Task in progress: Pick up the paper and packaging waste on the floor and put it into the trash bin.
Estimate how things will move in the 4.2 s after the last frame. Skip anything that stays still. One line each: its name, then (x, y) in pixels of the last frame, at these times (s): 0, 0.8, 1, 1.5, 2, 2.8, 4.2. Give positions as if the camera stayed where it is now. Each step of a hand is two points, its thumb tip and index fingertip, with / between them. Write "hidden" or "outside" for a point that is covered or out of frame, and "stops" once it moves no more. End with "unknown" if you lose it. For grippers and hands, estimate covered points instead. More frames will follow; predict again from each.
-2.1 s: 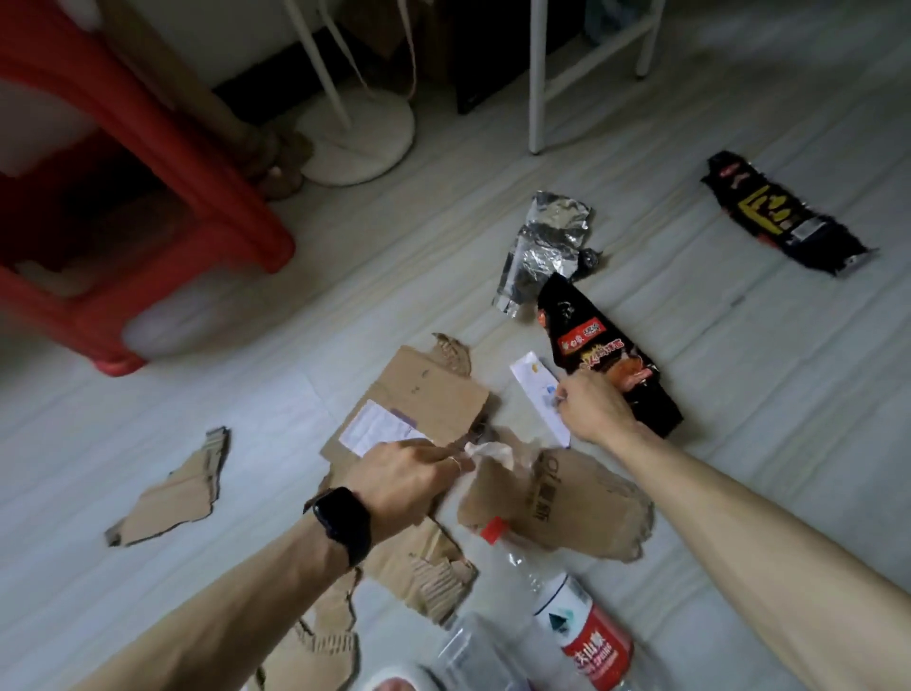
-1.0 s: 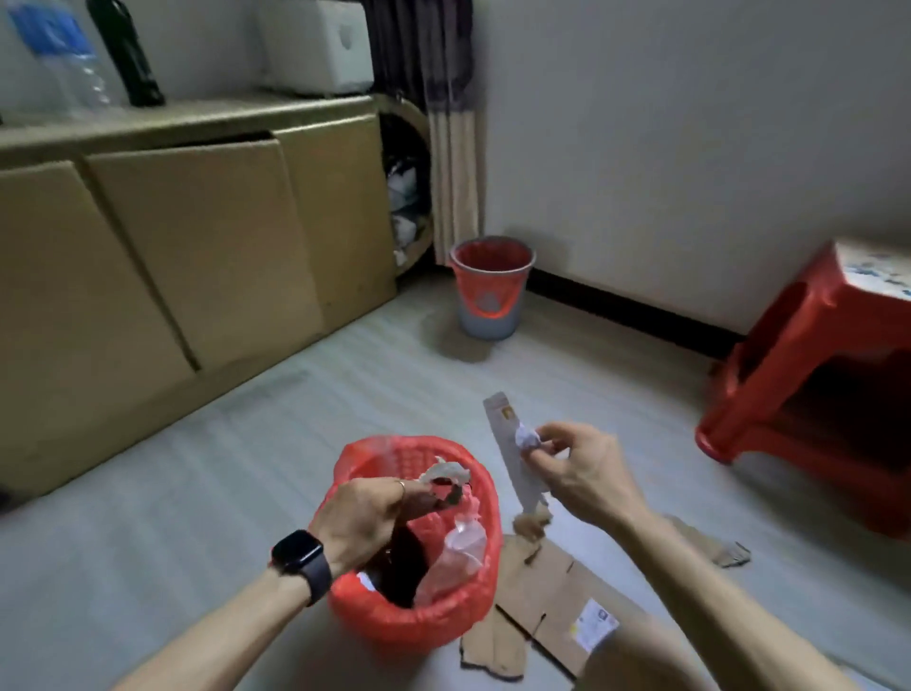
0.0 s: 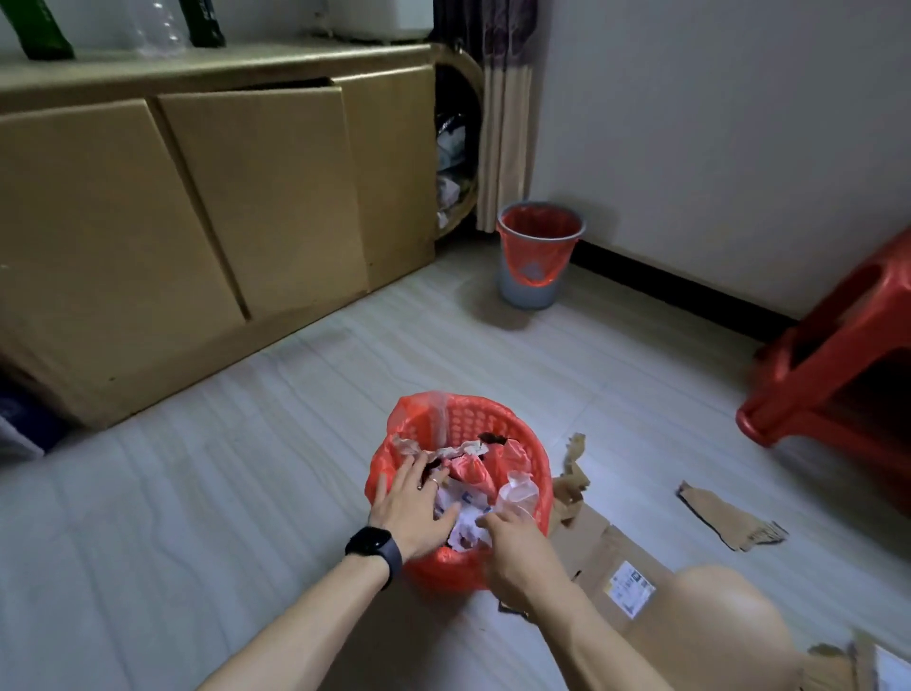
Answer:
left hand: (453, 498)/(441, 461) (790, 495)/(805, 456) outside outside outside outside outside
right hand: (490, 553)/(479, 525) outside outside outside outside outside outside

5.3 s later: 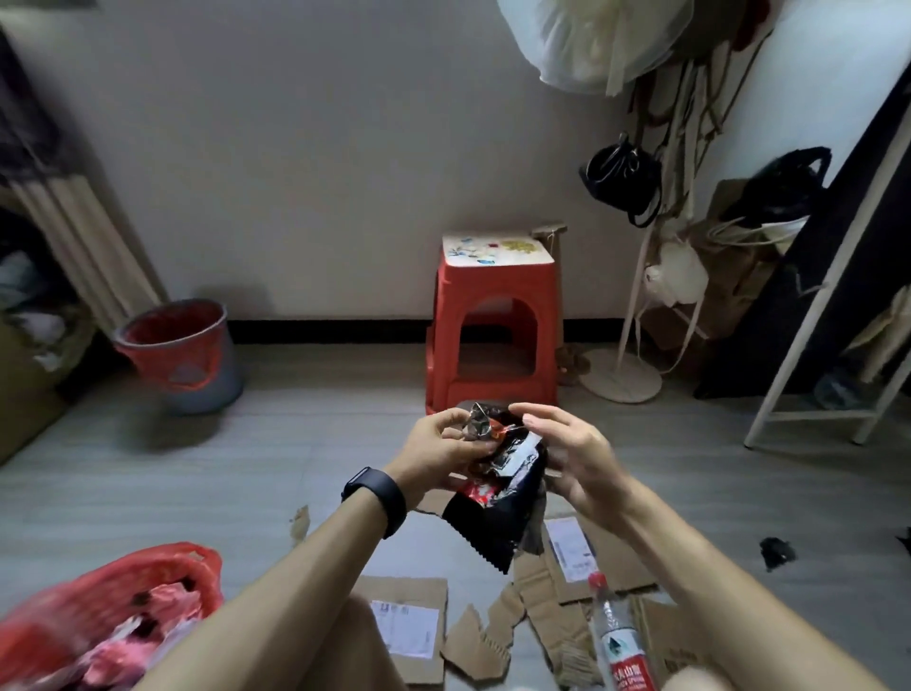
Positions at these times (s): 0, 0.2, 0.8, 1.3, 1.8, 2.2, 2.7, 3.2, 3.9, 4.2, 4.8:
black snack wrapper with orange picture: (501, 487) (443, 482) (291, 489) (198, 519) (99, 574) outside outside outside hidden hidden hidden
left hand: (498, 447)/(489, 431) (444, 438)/(428, 428) (289, 457)/(305, 452) (213, 503)/(200, 487) (110, 547)/(142, 550) outside outside (45, 679)/(79, 662) (565, 467)/(579, 468) (713, 529)/(729, 525) (719, 596)/(728, 588)
right hand: (523, 429)/(507, 407) (454, 455)/(454, 418) (318, 457)/(299, 454) (232, 512)/(229, 488) (165, 537)/(133, 539) (154, 607)/(175, 569) (183, 620)/(174, 567) (166, 608)/(169, 559) (763, 509)/(755, 485) outside outside/(834, 679)

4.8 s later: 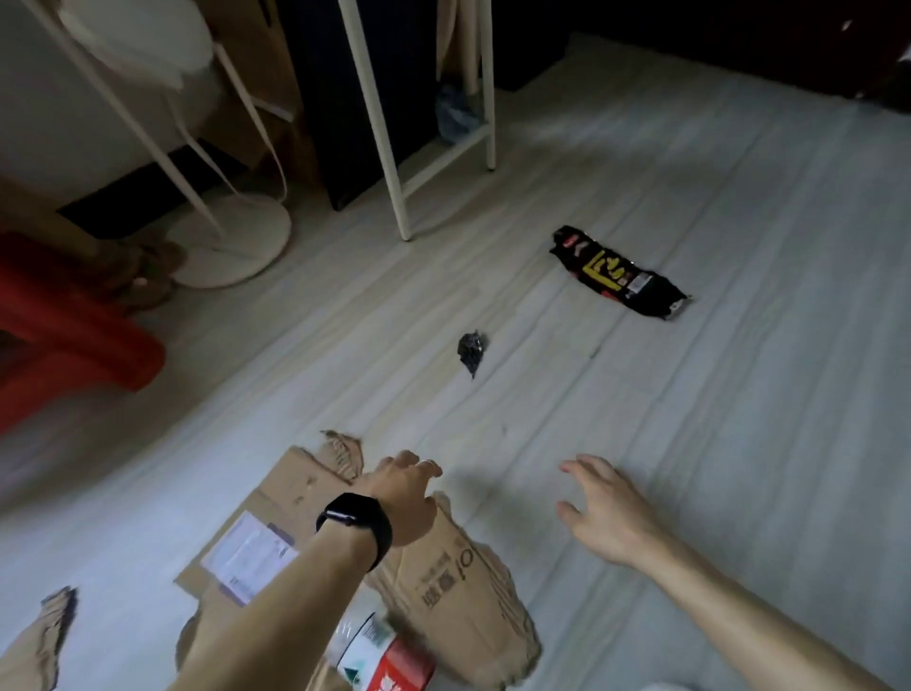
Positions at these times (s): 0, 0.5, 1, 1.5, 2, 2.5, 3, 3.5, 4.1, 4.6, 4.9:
black snack wrapper with yellow print: (619, 274) (619, 274) (575, 325) (529, 298) (513, 283) (499, 383) (380, 473) hidden hidden hidden hidden
small black wrapper scrap: (471, 350) (475, 337) (466, 385) (399, 419) (371, 390) (398, 400) (215, 478) hidden hidden hidden hidden
left hand: (433, 492)/(442, 461) (469, 375)/(474, 338) (463, 397)/(464, 396) (400, 427)/(396, 428) (367, 395)/(367, 395) (394, 407)/(393, 405) (204, 485)/(208, 479) unknown
right hand: (557, 502)/(560, 465) (584, 335)/(595, 312) (585, 361)/(592, 355) (532, 367)/(547, 354) (491, 317)/(505, 303) (478, 399)/(497, 350) (382, 450)/(402, 438) unknown

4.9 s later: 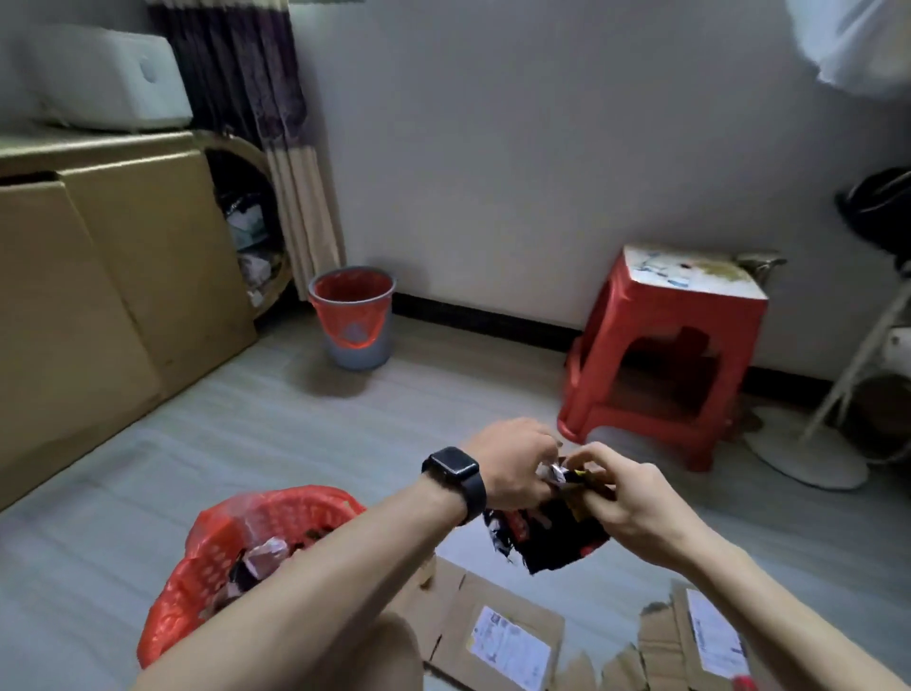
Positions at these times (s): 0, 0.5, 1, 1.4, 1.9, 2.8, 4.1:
black snack wrapper with yellow print: (548, 524) (626, 507) (600, 489) (597, 473) (571, 464) (295, 510) (249, 589)
left hand: (558, 485)/(555, 463) (588, 473)/(617, 460) (587, 476)/(581, 449) (562, 461)/(576, 458) (531, 466)/(543, 457) (274, 503)/(288, 492) (275, 640)/(282, 587)
right hand: (579, 493)/(569, 476) (673, 480)/(658, 464) (648, 483)/(651, 459) (652, 475)/(634, 463) (609, 472)/(606, 457) (373, 549)/(388, 519) (339, 608)/(354, 595)

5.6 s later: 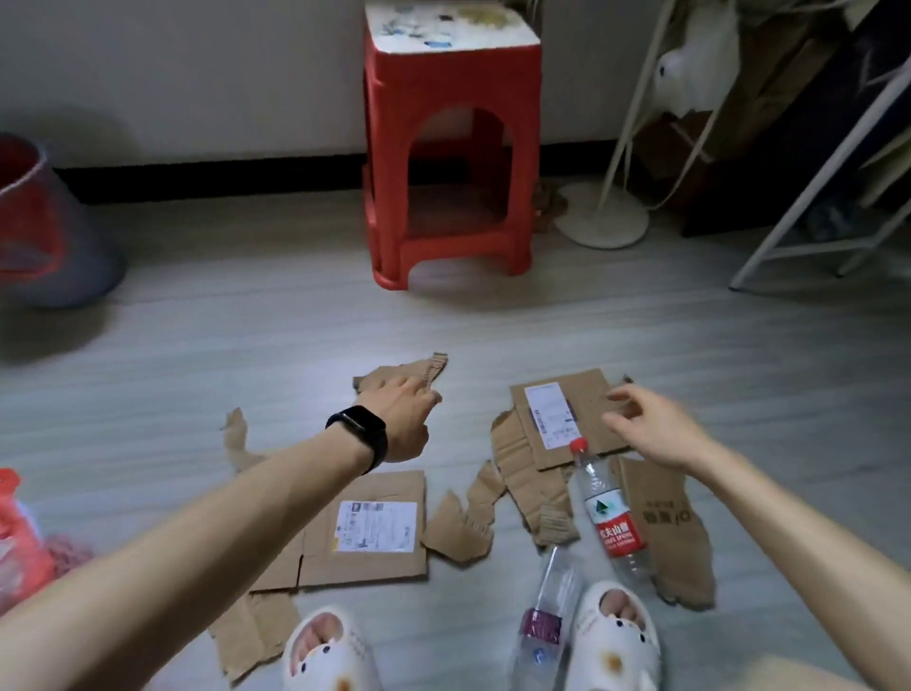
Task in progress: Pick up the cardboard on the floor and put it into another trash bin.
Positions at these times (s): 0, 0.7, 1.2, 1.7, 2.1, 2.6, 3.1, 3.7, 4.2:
torn cardboard with printed logo: (666, 527) (659, 512) (727, 483) (590, 498) (580, 493) (537, 457) outside hidden outside
small bent cardboard scrap: (464, 516) (474, 519) (476, 514) (488, 513) (471, 493) (419, 486) outside outside outside
plastic water bottle with red label: (609, 516) (609, 516) (609, 516) (613, 485) (615, 465) (584, 414) hidden hidden outside
left hand: (420, 422)/(437, 392) (487, 524)/(457, 496) (484, 484)/(473, 483) (510, 539)/(479, 473) (497, 486)/(464, 484) (418, 453)/(401, 452) unknown
right hand: (601, 417)/(606, 397) (631, 524)/(700, 519) (720, 490)/(733, 501) (599, 503)/(627, 499) (582, 486)/(624, 478) (578, 476)/(610, 438) unknown

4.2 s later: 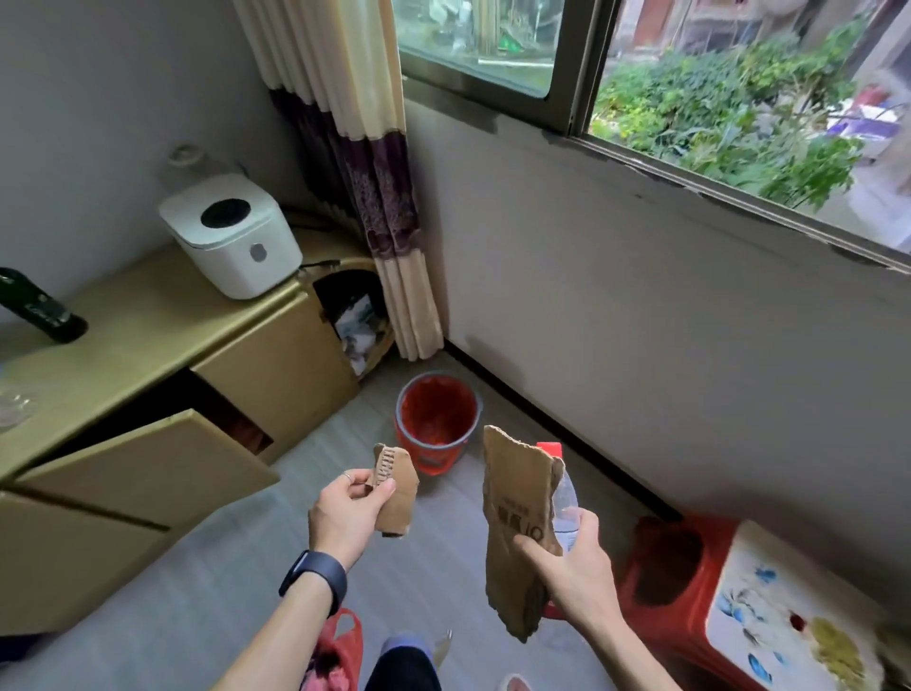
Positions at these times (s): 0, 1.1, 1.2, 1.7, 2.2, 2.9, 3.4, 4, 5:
torn cardboard with printed logo: (518, 527) (448, 428) (444, 425) (453, 403) (453, 403) (453, 403) (453, 403) hidden hidden
small bent cardboard scrap: (394, 489) (425, 442) (424, 435) (433, 425) (433, 425) (433, 425) (433, 425) hidden hidden
plastic water bottle with red label: (562, 520) (463, 410) (460, 421) (450, 422) (444, 421) (439, 402) (439, 402) hidden hidden
left hand: (392, 483)/(382, 482) (418, 408)/(414, 412) (424, 414)/(420, 418) (438, 417)/(440, 416) (419, 428)/(420, 407) (405, 426)/(397, 403) (415, 389)/(418, 383) (556, 437)/(579, 435) outside
right hand: (521, 541)/(558, 519) (436, 400)/(466, 408) (436, 395)/(467, 411) (437, 399)/(450, 409) (461, 388)/(468, 400) (447, 399)/(443, 388) (465, 385)/(470, 386) (563, 560)/(574, 555) outside

